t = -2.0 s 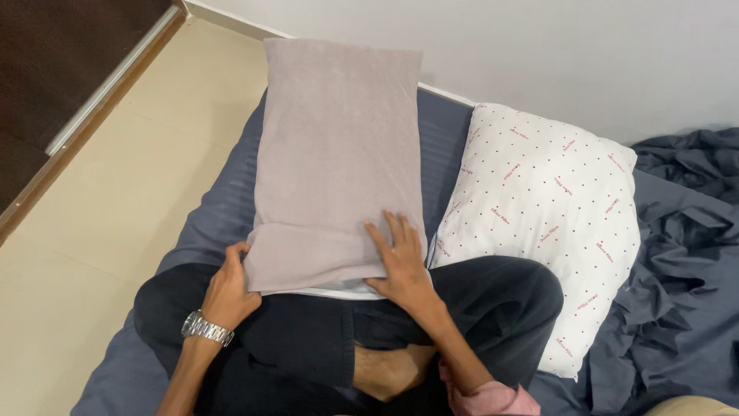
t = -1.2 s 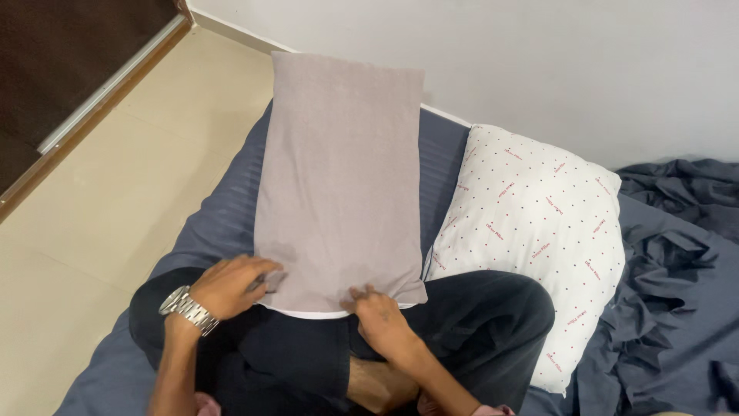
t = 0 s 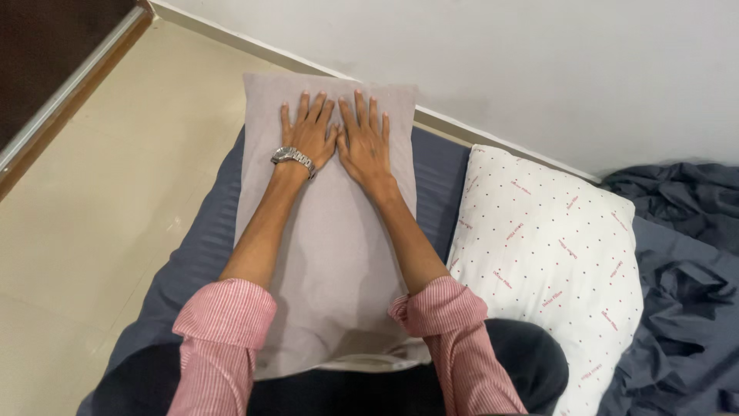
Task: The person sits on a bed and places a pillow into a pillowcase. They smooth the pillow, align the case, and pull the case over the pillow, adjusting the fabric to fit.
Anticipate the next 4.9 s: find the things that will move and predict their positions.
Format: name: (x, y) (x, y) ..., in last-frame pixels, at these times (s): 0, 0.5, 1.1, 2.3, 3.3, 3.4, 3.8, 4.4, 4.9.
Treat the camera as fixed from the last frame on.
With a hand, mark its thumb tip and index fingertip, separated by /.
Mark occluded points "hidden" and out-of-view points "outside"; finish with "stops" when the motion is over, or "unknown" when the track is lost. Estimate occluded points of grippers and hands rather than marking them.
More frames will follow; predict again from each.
pillow in a mauve cover: (329, 220) (324, 239) (330, 240) (326, 234) (324, 249) (316, 252) (362, 227) (355, 277) (334, 301)
left hand: (335, 132)/(331, 108) (325, 139)/(317, 123) (315, 139)/(298, 113) (285, 237)/(254, 211) (277, 295)/(241, 247) (272, 291)/(239, 227) (433, 309)/(460, 262) (303, 302)/(258, 272) (324, 211)/(315, 184)
right hand: (341, 134)/(345, 105) (330, 134)/(336, 115) (329, 134)/(337, 108) (345, 237)/(360, 195) (384, 248)/(407, 219) (387, 239)/(405, 213) (412, 246)/(386, 238) (417, 242)/(425, 225) (353, 204)/(361, 169)

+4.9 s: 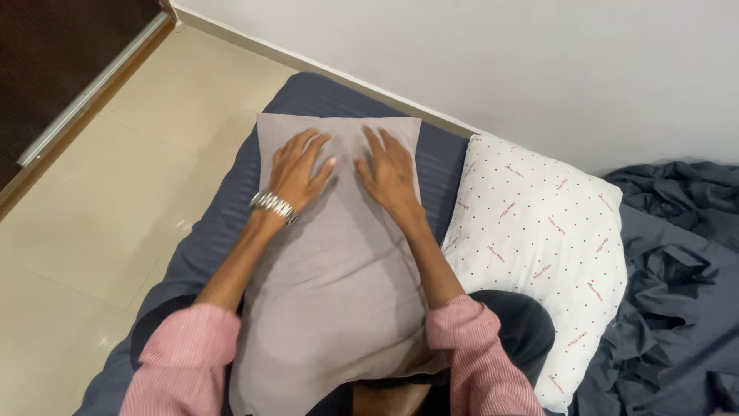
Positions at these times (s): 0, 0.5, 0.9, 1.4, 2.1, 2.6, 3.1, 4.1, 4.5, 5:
pillow in a mauve cover: (337, 248) (341, 241) (336, 252) (342, 250) (348, 246) (348, 235) (344, 202) (343, 173) (346, 181) (341, 176)
left hand: (332, 164)/(325, 139) (326, 150)/(304, 131) (312, 176)/(286, 155) (309, 185)/(298, 164) (279, 151)/(262, 156) (282, 173)/(275, 188) (286, 206)/(253, 169) (288, 244)/(262, 192) (290, 278)/(258, 231) (285, 316)/(251, 246)
right hand: (359, 162)/(368, 129) (364, 134)/(376, 116) (385, 144)/(406, 125) (363, 165)/(376, 143) (409, 159)/(414, 167) (415, 182)/(405, 198) (411, 180)/(414, 175) (408, 228)/(425, 193) (409, 248)/(439, 216) (422, 305)/(431, 240)

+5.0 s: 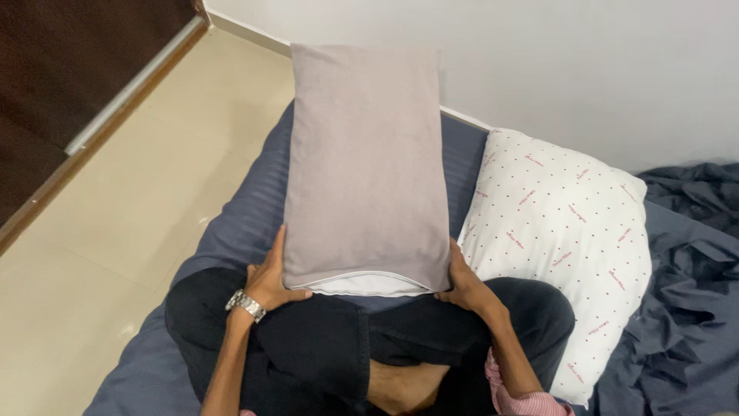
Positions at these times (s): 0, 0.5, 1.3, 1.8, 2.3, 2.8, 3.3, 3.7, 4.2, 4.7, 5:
pillow in a mauve cover: (366, 169) (370, 157) (371, 168) (374, 168) (376, 164) (374, 161) (375, 171) (368, 175) (382, 160) (435, 165) (390, 183)
left hand: (305, 295)/(279, 226) (283, 256)/(273, 242) (296, 283)/(295, 253) (294, 273)/(288, 261) (304, 286)/(299, 258) (292, 266)/(295, 254) (302, 290)/(313, 265) (309, 297)/(331, 275) (307, 237)/(311, 224) outside (319, 20)/(319, 17)
right hand: (435, 295)/(446, 233) (456, 258)/(456, 243) (454, 276)/(453, 264) (453, 270)/(465, 255) (458, 265)/(459, 259) (457, 263)/(460, 261) (454, 289)/(442, 276) (426, 308)/(427, 273) (466, 232)/(463, 218) outside (506, 60)/(511, 44)

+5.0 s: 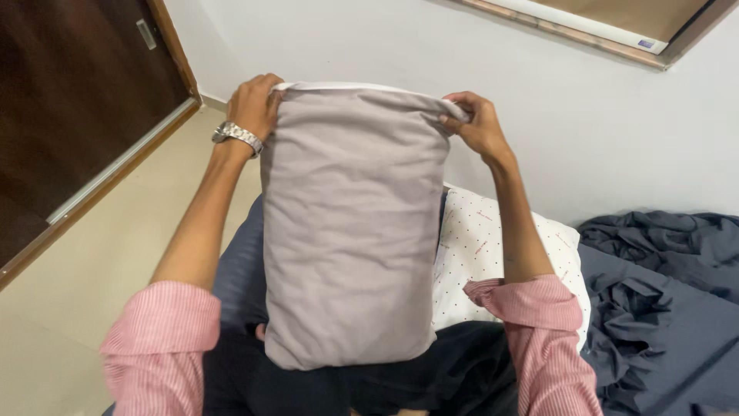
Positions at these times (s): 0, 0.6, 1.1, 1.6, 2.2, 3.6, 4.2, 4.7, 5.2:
pillow in a mauve cover: (352, 225) (343, 200) (355, 119) (326, 257) (329, 245) (325, 253) (328, 263) (332, 253) (331, 252)
dark grey pillowcase: (626, 324) (626, 324) (626, 324) (626, 324) (626, 324) (626, 324) (639, 326) (702, 228) (387, 225)
left hand: (280, 89)/(281, 87) (274, 58)/(273, 63) (262, 155)/(265, 149) (280, 386)/(282, 383) (323, 153)/(320, 143) (258, 226)/(254, 215) (273, 233)/(256, 223) (300, 285)/(267, 263) (299, 281)/(259, 240)
right hand: (443, 116)/(445, 103) (421, 81)/(419, 71) (475, 192)/(473, 176) (419, 378)/(413, 366) (332, 151)/(335, 139) (462, 211)/(468, 202) (656, 336)/(667, 337) (737, 136)/outside (358, 260)/(356, 253)

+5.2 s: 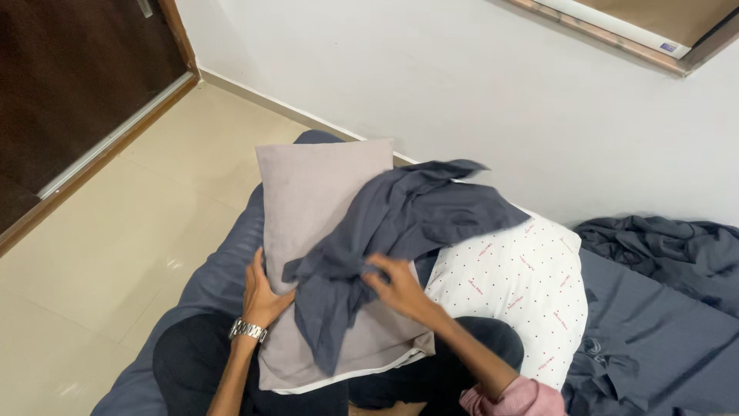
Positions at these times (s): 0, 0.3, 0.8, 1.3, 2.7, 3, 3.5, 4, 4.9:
pillow in a mauve cover: (333, 260) (331, 265) (331, 265) (331, 265) (324, 243) (330, 243) (333, 243) (332, 242) (325, 239)
dark grey pillowcase: (387, 231) (382, 246) (433, 285) (527, 262) stops
left hand: (301, 288)/(262, 247) (318, 286)/(322, 267) outside/(447, 389) (320, 236)/(317, 213) (303, 227)/(304, 217) (223, 231)/(222, 225) (237, 212)/(248, 203) (252, 207)/(261, 200) (310, 212)/(311, 192)
right hand: (363, 274)/(361, 267) (372, 320)/(376, 322) (437, 301)/(442, 285) (438, 232)/(461, 213) (347, 138)/(363, 118) (228, 220)/(224, 203) (254, 203)/(243, 182) (297, 201)/(291, 180) (329, 205)/(329, 180)

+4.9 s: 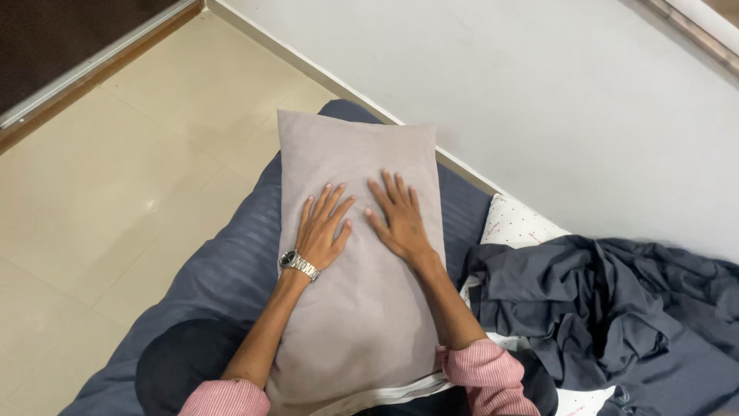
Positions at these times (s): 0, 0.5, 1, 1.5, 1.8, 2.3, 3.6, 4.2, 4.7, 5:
pillow in a mauve cover: (358, 257) (358, 262) (356, 265) (358, 260) (360, 261) (360, 257) (359, 268) (356, 270) (357, 267) (360, 272)
left hand: (347, 223)/(352, 198) (335, 223)/(342, 197) (323, 219)/(317, 192) (316, 215)/(296, 187) (314, 213)/(297, 185) (267, 186)/(290, 180) (309, 202)/(315, 185) (331, 215)/(332, 188) (339, 230)/(343, 205) (335, 227)/(340, 204)
right hand: (370, 216)/(374, 185) (383, 212)/(397, 180) (411, 199)/(432, 175) (390, 202)/(407, 174) (428, 200)/(449, 190) (268, 247)/(276, 222) (322, 260)/(366, 225) (326, 275)/(338, 242) (450, 278)/(462, 261) (358, 288)/(388, 255)

